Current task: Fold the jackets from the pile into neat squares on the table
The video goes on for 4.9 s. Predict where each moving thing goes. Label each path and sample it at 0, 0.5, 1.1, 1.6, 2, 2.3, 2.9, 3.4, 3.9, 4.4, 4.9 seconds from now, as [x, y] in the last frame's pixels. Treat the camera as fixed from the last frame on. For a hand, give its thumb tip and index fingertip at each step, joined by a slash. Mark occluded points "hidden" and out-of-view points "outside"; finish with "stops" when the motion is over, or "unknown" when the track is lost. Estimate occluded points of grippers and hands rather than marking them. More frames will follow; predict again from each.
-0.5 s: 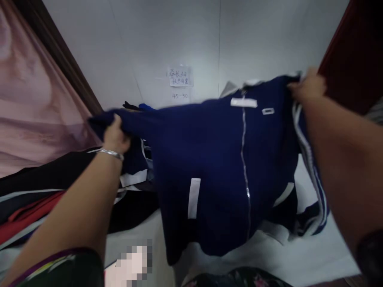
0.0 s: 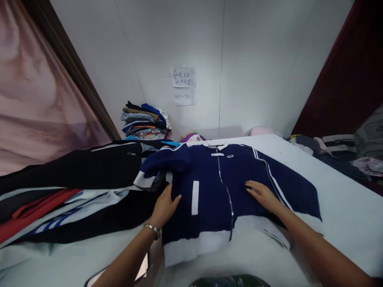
navy zip jacket with white trim: [224, 191] [224, 194] [224, 192] [225, 198] [227, 202] [228, 203] [228, 203] [225, 202] stops
left hand: [179, 193]/[173, 183] [176, 214]/[171, 208] [179, 225]/[175, 212] [165, 235]/[160, 223] [169, 234]/[161, 216] [168, 239]/[165, 223] [192, 206]/[186, 201] [178, 175]/[175, 169] [179, 157]/[181, 151] [198, 177]/[193, 171] [187, 172]/[184, 168]
right hand: [248, 189]/[244, 185] [276, 216]/[273, 203] [283, 205]/[274, 199] [293, 228]/[290, 217] [309, 235]/[293, 218] [297, 229]/[288, 219] [257, 203]/[253, 192] [256, 203]/[253, 192] [254, 201]/[252, 190] [299, 205]/[295, 196] [320, 205]/[315, 205]

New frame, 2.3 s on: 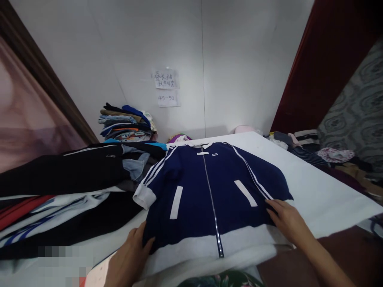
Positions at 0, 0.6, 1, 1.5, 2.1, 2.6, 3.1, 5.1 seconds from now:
left hand: [152, 235]/[149, 222] [177, 203]/[171, 199] [162, 175]/[159, 169] [162, 156]/[164, 150] [183, 175]/[179, 170] [172, 172]/[169, 168] [204, 166]/[205, 165] unknown
right hand: [268, 209]/[262, 202] [237, 194]/[235, 184] [237, 194]/[235, 184] [235, 192]/[233, 182] [271, 190]/[269, 183] [285, 187]/[283, 188] [281, 145]/[270, 149] [235, 202]/[231, 192]

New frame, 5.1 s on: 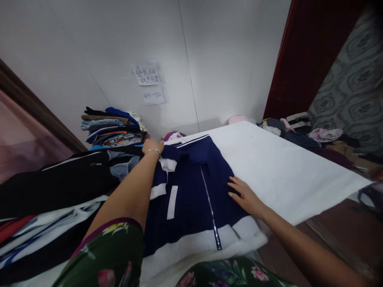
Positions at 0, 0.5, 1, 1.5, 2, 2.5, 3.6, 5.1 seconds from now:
right hand: [230, 195]/[227, 186] [247, 208]/[247, 193] [239, 204]/[236, 188] [218, 197]/[216, 184] [208, 189]/[209, 177] [210, 187]/[209, 175] [220, 170]/[221, 160] [241, 191]/[238, 181]

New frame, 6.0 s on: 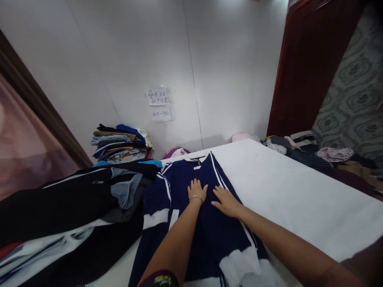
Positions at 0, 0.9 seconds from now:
right hand: [212, 205]/[212, 192] [220, 213]/[219, 200]

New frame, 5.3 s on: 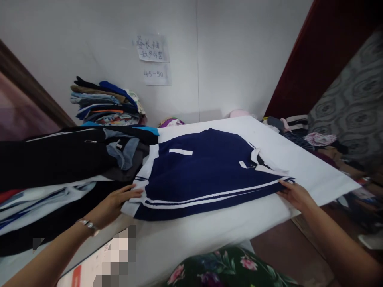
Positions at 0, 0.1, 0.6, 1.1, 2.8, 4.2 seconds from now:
left hand: [130, 202]/[141, 196] [127, 199]/[139, 191] [171, 196]/[168, 182] [184, 181]/[180, 171] [171, 152]/[165, 151] [165, 149]/[168, 141]
right hand: [278, 182]/[282, 178] [286, 180]/[292, 175] [253, 186]/[252, 175] [222, 180]/[220, 166] unknown

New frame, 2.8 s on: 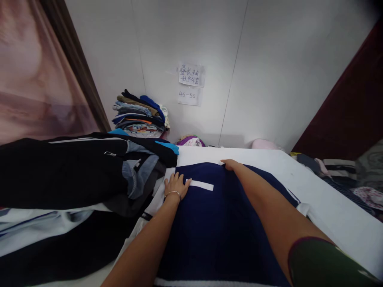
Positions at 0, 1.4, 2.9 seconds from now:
navy zip jacket with white trim: hidden [231, 236] [247, 280]
left hand: [190, 179]/[183, 175] [184, 174]/[189, 163] [173, 198]/[179, 199]

